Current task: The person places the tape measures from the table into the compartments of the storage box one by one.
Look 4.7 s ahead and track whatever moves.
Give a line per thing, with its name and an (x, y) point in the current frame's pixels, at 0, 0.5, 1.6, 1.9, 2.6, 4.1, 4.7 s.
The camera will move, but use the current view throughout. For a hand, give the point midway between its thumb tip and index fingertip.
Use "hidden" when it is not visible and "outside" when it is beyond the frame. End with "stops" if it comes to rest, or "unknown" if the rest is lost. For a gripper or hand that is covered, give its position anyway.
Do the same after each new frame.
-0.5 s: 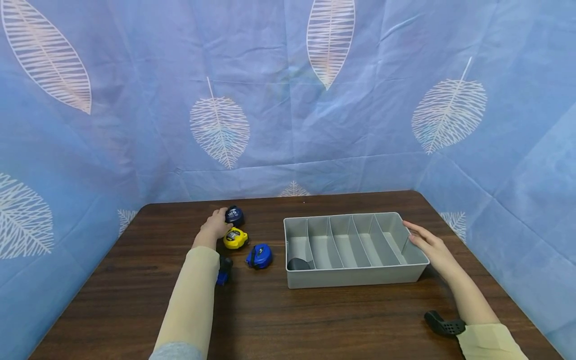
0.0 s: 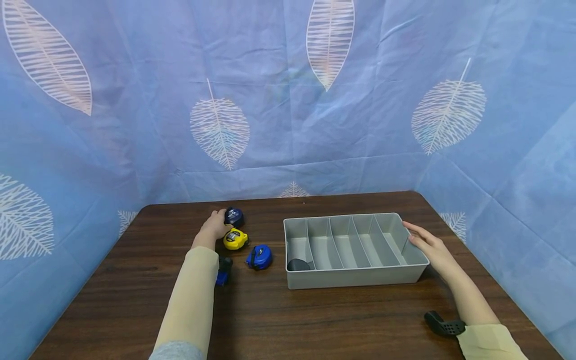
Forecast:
dark navy tape measure with yellow button: (234, 217) (233, 216) (230, 218) (229, 217) (229, 215) (249, 214) (252, 217)
left hand: (235, 218) (233, 217) (232, 216) (231, 213) (232, 211) (253, 213) (253, 218)

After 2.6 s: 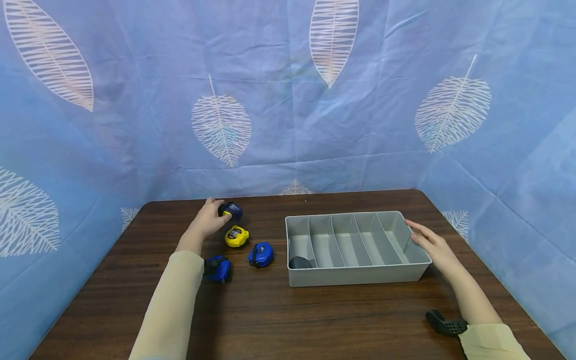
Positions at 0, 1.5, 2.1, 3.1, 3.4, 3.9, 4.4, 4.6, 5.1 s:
dark navy tape measure with yellow button: (230, 212) (250, 211) (254, 214) (254, 215) (258, 218) (260, 220) (264, 223) (265, 224) (272, 224)
left hand: (234, 208) (254, 211) (254, 216) (254, 216) (259, 219) (261, 223) (265, 227) (266, 229) (272, 230)

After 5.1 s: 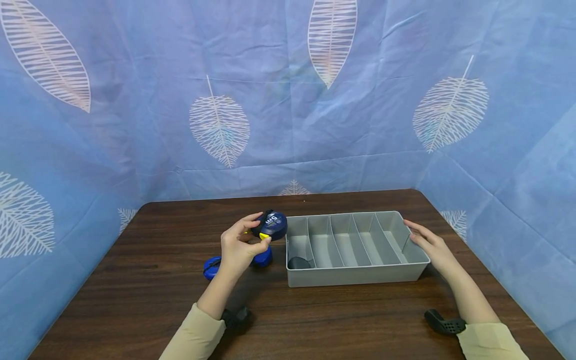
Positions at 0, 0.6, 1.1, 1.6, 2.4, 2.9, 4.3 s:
dark navy tape measure with yellow button: (272, 225) (287, 227) (299, 230) (308, 235) (318, 242) (321, 247) (324, 255)
left hand: (272, 232) (287, 236) (299, 238) (310, 242) (322, 249) (325, 252) (334, 256)

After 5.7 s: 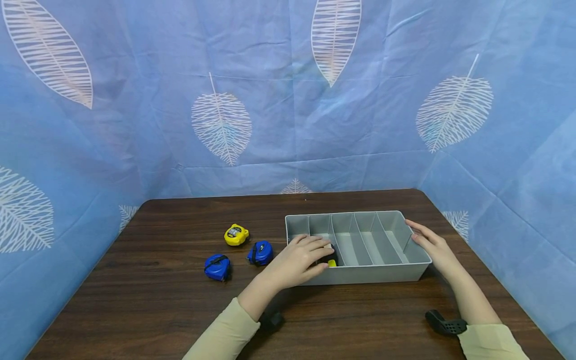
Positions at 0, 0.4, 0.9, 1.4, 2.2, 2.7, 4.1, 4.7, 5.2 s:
left hand: (338, 258) (336, 256) (329, 255) (324, 254) (301, 243) (278, 231) (250, 225) (247, 229) (245, 230)

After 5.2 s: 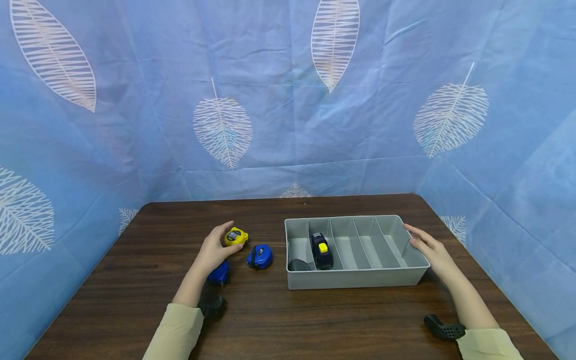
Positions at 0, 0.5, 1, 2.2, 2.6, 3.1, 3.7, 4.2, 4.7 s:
yellow tape measure: (236, 237) (236, 237) (236, 237) (236, 237) (236, 233) (237, 230) (236, 226) (237, 224) (241, 222)
left hand: (244, 233) (244, 235) (244, 234) (243, 236) (244, 231) (244, 228) (244, 225) (245, 223) (249, 221)

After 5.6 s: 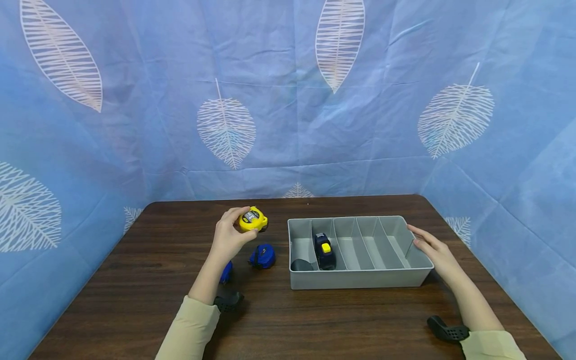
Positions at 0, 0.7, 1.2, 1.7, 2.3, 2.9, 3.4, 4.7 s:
yellow tape measure: (252, 219) (263, 220) (276, 221) (290, 222) (306, 222) (323, 226) (333, 230) (348, 243)
left hand: (261, 219) (272, 219) (285, 220) (299, 221) (315, 221) (331, 225) (342, 228) (357, 243)

